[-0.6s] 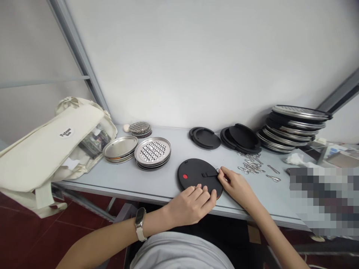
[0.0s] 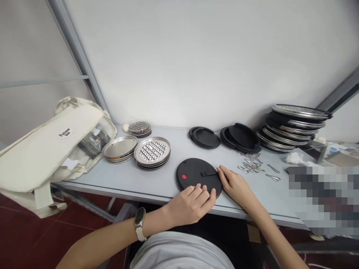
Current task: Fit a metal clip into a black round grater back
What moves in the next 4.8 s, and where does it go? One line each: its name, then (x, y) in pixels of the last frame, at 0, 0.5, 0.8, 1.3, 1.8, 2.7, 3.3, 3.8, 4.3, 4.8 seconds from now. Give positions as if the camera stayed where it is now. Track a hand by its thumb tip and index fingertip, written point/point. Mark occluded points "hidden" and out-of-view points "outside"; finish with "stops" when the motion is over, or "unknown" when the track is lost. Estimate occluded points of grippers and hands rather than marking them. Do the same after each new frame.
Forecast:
left hand: (206, 203)/(214, 192) (205, 202)/(214, 192) (205, 201)/(215, 192) (209, 199)/(216, 191) (211, 200)/(216, 190) (211, 209)/(215, 196) (209, 204)/(216, 195) (210, 202)/(216, 193) (210, 201)/(217, 191) (207, 201)/(215, 189)

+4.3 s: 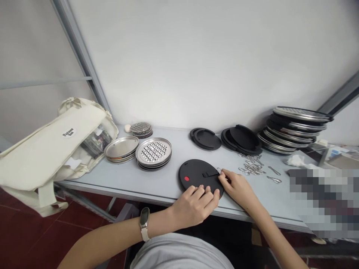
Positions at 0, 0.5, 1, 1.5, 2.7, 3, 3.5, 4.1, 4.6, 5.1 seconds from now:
left hand: (211, 202)/(218, 193) (208, 202)/(216, 190) (212, 212)/(218, 198) (211, 207)/(218, 194) (213, 205)/(218, 193) (214, 204)/(218, 192) (214, 203)/(217, 189) (209, 203)/(216, 192) (211, 204)/(216, 192) (213, 205)/(217, 192)

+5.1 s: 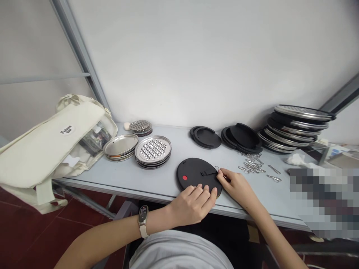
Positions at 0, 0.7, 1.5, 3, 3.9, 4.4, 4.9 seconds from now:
right hand: (218, 172)/(224, 183) (218, 169)/(218, 178) (217, 171)/(222, 182) (219, 174)/(224, 182) (220, 175)/(224, 184) (219, 173)/(224, 183) (218, 169)/(224, 180)

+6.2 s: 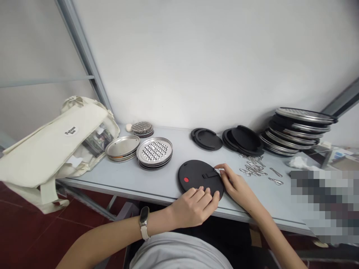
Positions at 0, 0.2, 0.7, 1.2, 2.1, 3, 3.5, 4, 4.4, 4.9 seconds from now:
right hand: (220, 171)/(216, 170) (219, 173)/(216, 172) (218, 174)/(215, 172) (218, 174)/(216, 172) (220, 174)/(216, 172) (220, 174)/(217, 171) (221, 174)/(218, 172) (219, 171)/(220, 172) (220, 172)/(222, 178) (221, 172)/(216, 170)

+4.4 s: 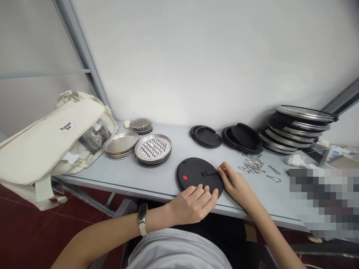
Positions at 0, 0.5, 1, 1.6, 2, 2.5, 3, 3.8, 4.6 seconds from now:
right hand: (219, 170)/(221, 175) (220, 169)/(215, 167) (219, 169)/(215, 169) (219, 171)/(215, 169) stops

